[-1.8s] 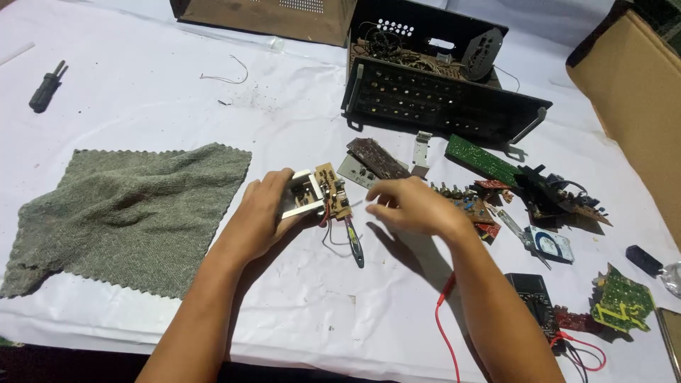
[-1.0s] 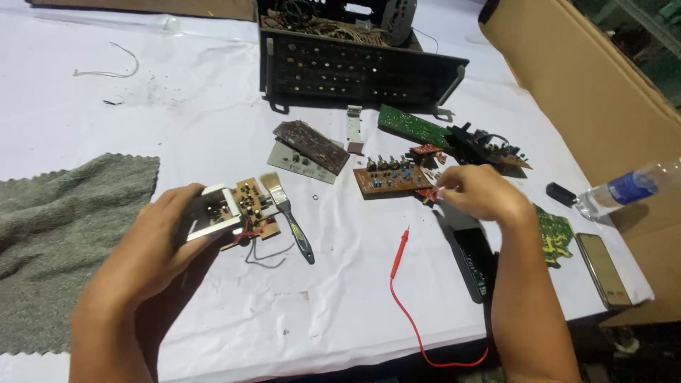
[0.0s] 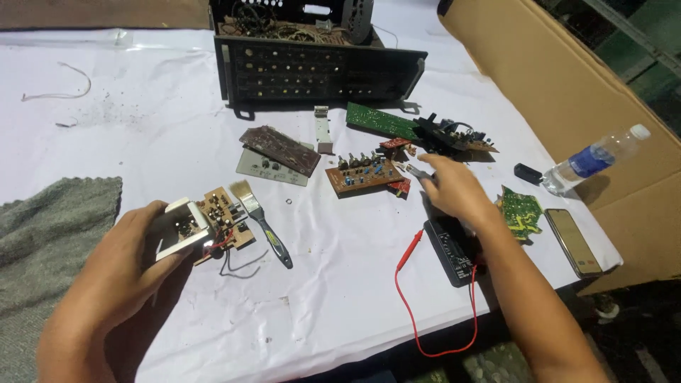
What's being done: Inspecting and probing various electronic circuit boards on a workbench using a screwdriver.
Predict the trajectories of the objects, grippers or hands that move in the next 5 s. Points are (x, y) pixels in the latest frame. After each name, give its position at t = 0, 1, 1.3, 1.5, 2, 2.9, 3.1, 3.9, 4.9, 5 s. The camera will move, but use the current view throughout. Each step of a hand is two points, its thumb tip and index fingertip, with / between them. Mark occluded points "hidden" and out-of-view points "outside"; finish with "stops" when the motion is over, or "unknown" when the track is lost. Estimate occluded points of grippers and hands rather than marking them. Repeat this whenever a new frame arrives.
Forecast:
circuit board with silver heatsinks: (200, 224) (199, 222) (201, 224) (206, 227) (208, 226) (205, 222) (203, 222) (207, 217) (213, 212) (202, 203)
clear-handled tester screwdriver: (416, 172) (238, 197) (238, 202) (248, 199) (248, 195) (255, 185) (257, 175) (338, 126) (401, 152) (400, 153)
left hand: (182, 254)/(168, 209) (194, 257)/(167, 205) (194, 254)/(173, 200) (194, 261)/(184, 200) (199, 259)/(187, 187) (198, 259)/(185, 205) (197, 261)/(187, 209) (205, 258)/(188, 204) (208, 247)/(185, 201) (202, 241)/(171, 192)
right hand: (424, 180)/(421, 155) (266, 185)/(253, 165) (267, 189)/(261, 173) (278, 187)/(275, 169) (269, 193)/(268, 178) (278, 184)/(281, 179) (292, 172)/(290, 169) (355, 126)/(354, 133) (383, 161)/(389, 165) (381, 162)/(389, 167)

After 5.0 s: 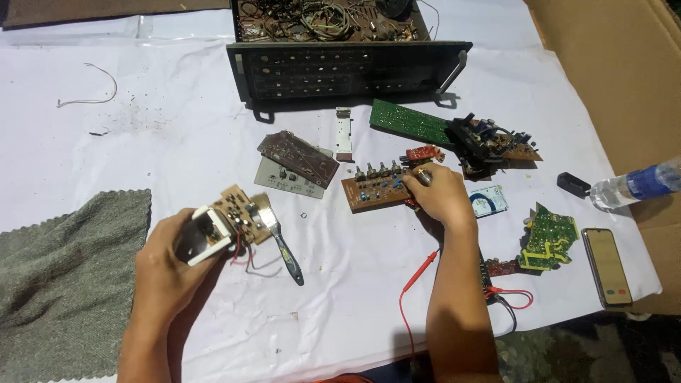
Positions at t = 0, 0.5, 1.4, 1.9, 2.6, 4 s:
circuit board with silver heatsinks: (221, 227) (204, 192) (223, 159) stops
clear-handled tester screwdriver: (424, 177) (426, 167) (424, 165) (394, 178) (358, 198) (362, 191)
brown circuit board with knobs: (379, 187) (375, 187) (373, 186) (345, 227) (323, 252) (312, 237)
left hand: (224, 256)/(195, 210) (209, 215)/(167, 184) (251, 185)/(206, 139) (267, 196)/(309, 192) (310, 223)/(355, 275) (287, 220)/(339, 261)
right hand: (405, 176)/(414, 177) (406, 176)/(410, 163) (407, 165)/(405, 160) (377, 188)/(368, 179) (340, 210)/(332, 204) (344, 201)/(334, 193)

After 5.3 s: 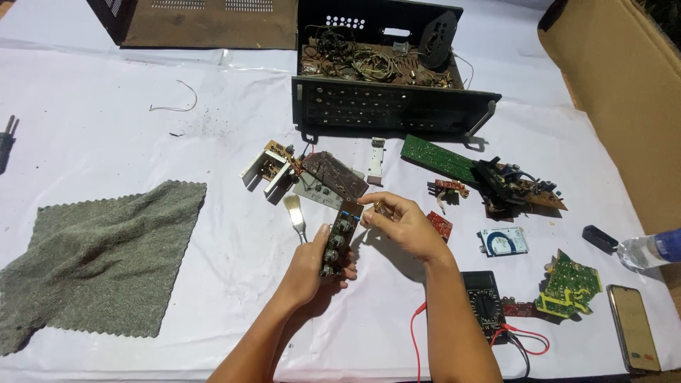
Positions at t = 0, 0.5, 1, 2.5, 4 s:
clear-handled tester screwdriver: (379, 207) (395, 207) (393, 193) (389, 216) (394, 217)
brown circuit board with knobs: (340, 239) (334, 243) (332, 243) (334, 254) (335, 254)
left hand: (328, 223)/(356, 260) (309, 216)/(357, 261) (316, 218)/(357, 260) (346, 237)/(314, 267) (347, 237)/(315, 268)
right hand: (364, 215)/(357, 198) (407, 181)/(391, 176) (415, 181)/(401, 173) (404, 194)/(398, 196) (404, 193)/(407, 204)

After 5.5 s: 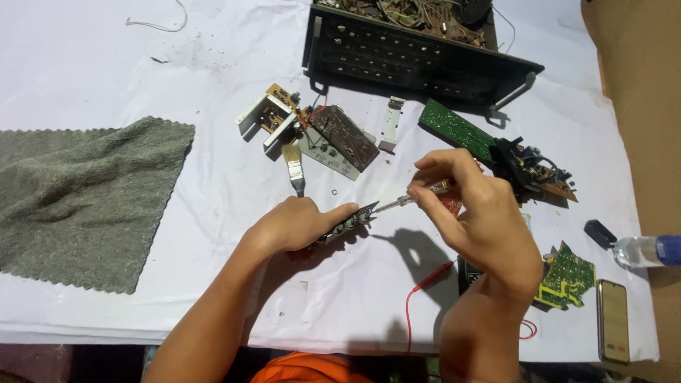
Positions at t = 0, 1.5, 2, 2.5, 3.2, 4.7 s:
clear-handled tester screwdriver: (411, 198) (407, 188) (405, 189) (408, 184) (407, 192) (402, 183)
right hand: (416, 191)/(421, 167) (393, 195)/(399, 171) (396, 197)/(397, 176) (382, 192)/(413, 187) (394, 199)/(397, 183) (382, 193)/(395, 176)

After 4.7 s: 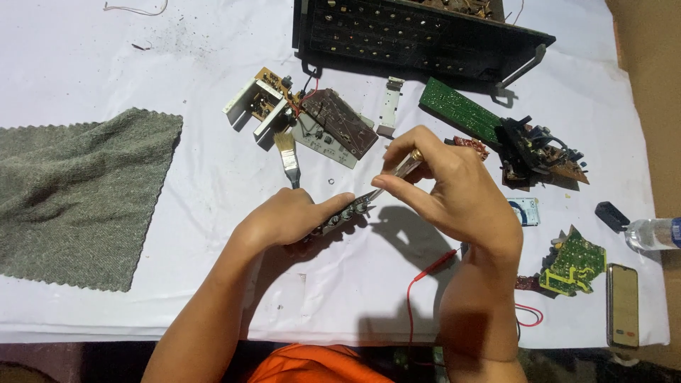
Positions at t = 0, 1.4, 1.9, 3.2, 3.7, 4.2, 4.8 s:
clear-handled tester screwdriver: (398, 172) (401, 178) (403, 178) (403, 171) (378, 177) (395, 171) (392, 169)
right hand: (376, 183)/(390, 164) (404, 182)/(403, 168) (395, 181)/(410, 172) (374, 176)/(410, 171) (368, 190)/(373, 188) (381, 188)/(396, 165) (373, 182)/(381, 157)

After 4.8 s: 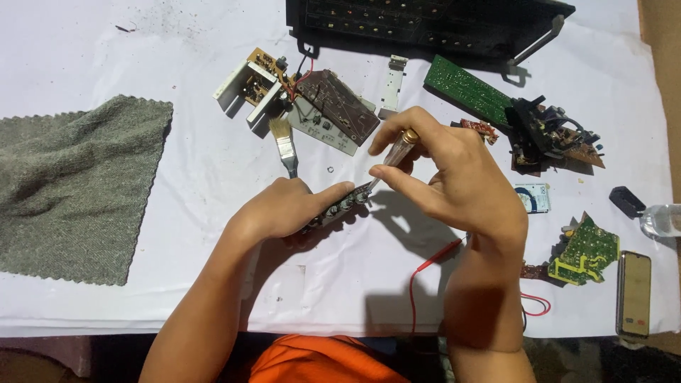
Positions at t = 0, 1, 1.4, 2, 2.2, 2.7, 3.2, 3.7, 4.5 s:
clear-handled tester screwdriver: (393, 157) (398, 164) (396, 162) (395, 157) (397, 163) (398, 156) (402, 166) (407, 162) (386, 168)
right hand: (372, 172)/(380, 145) (386, 165)/(398, 155) (384, 164)/(393, 158) (383, 160)/(387, 140) (388, 166)/(390, 147) (384, 154)/(400, 131) (396, 166)/(390, 130) (413, 155)/(414, 133) (380, 161)/(389, 151)

